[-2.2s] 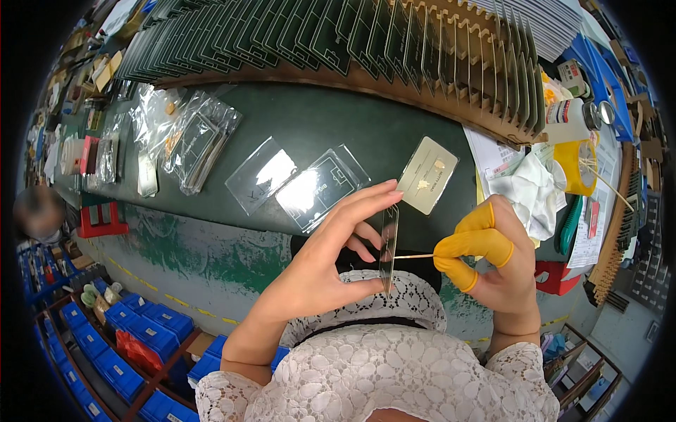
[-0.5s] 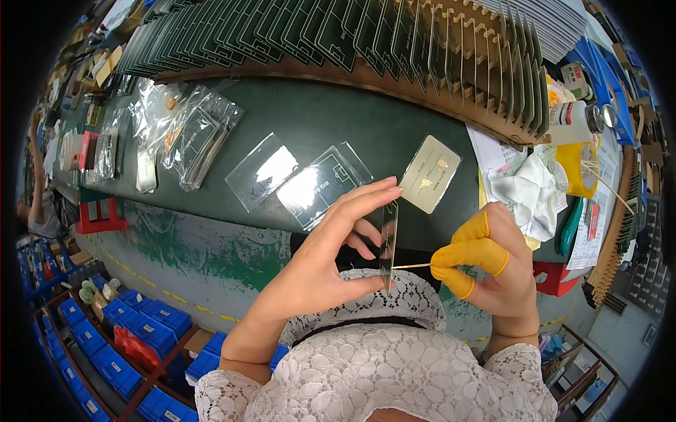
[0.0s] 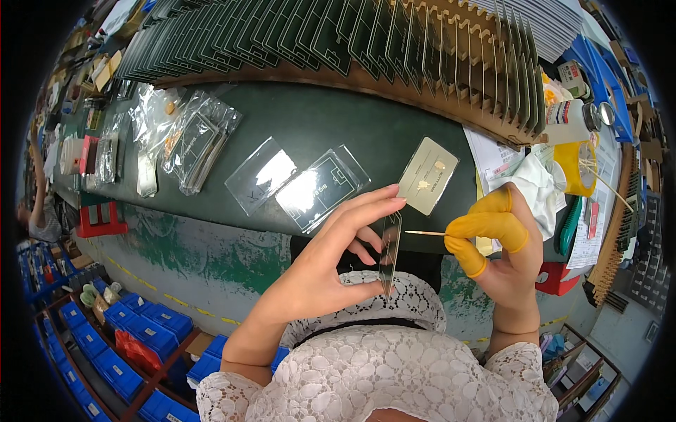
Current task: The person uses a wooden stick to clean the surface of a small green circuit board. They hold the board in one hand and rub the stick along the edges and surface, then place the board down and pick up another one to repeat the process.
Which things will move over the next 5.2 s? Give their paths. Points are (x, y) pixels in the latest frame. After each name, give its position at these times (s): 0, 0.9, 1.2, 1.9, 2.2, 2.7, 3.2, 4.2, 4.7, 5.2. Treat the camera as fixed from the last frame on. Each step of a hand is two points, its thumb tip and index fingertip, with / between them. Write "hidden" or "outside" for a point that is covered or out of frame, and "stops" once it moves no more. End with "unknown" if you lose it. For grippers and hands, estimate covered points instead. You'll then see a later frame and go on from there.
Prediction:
thin wooden stick: (430, 233) (427, 235) (427, 233) (426, 233) (427, 234) (451, 192) (441, 195) (427, 235) stops
right hand: (443, 245)/(459, 224) (440, 245)/(456, 227) (440, 245)/(457, 228) (440, 242)/(457, 226) (439, 245)/(456, 228) (462, 211)/(471, 196) (454, 209)/(461, 196) (442, 244)/(456, 229) (441, 248)/(457, 231) (441, 249)/(456, 233)

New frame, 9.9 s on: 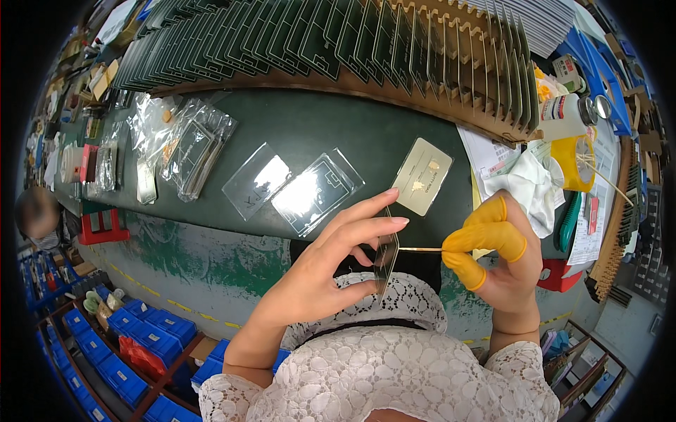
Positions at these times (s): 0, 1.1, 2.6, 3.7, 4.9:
green and gold card with soccer field print: hidden (380, 255) (353, 211) hidden (364, 210)
thin wooden stick: (426, 249) (441, 234) (436, 195) (422, 221) (416, 234)
right hand: (439, 257)/(454, 239) (449, 242)/(467, 226) (448, 208)/(455, 197) (429, 239)/(445, 231) (422, 248)/(439, 240)

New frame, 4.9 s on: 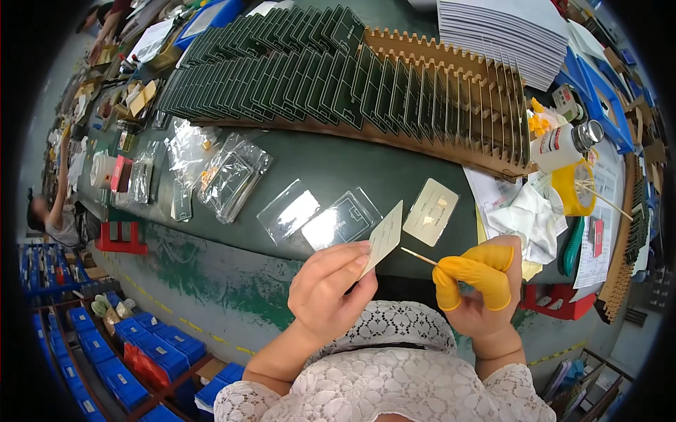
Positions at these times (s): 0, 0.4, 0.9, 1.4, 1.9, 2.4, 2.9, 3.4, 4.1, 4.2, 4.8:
thin wooden stick: (424, 258) (421, 255) (423, 255) (420, 257) (427, 249) (424, 252) (425, 251) (425, 251) (425, 250) stops
right hand: (430, 271)/(442, 262) (427, 269)/(439, 259) (428, 269)/(441, 260) (427, 272)/(439, 261) (432, 266)/(445, 253) (431, 268)/(443, 255) (431, 267)/(443, 254) (432, 268)/(443, 256) (434, 264)/(445, 254) (433, 264)/(444, 253) (431, 256)/(447, 245)

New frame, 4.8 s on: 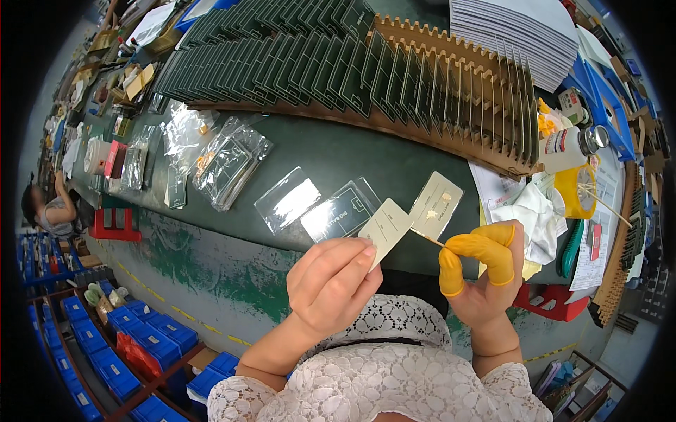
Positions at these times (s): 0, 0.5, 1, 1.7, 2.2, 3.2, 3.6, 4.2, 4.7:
green and gold card with soccer field print: (382, 233) (381, 237) (386, 229) (379, 228) (381, 215) (377, 216) (361, 211) (371, 219) (390, 224)
thin wooden stick: (431, 239) (462, 225) (518, 194) (513, 211) (513, 212) (503, 218) (450, 220) (452, 231) (455, 241)
left hand: (367, 252)/(372, 249) (366, 247)/(363, 241) (370, 223)/(373, 214) (370, 239)/(377, 219) (368, 225)/(359, 199) (356, 229)/(361, 217) (348, 222)/(343, 218) (356, 228)/(350, 222) (376, 241)/(386, 230)
right hand: (435, 251)/(453, 241) (461, 237)/(475, 230) (520, 230)/(503, 207) (497, 240)/(499, 229) (498, 240)/(499, 229) (491, 239)/(495, 225) (457, 236)/(466, 223) unknown

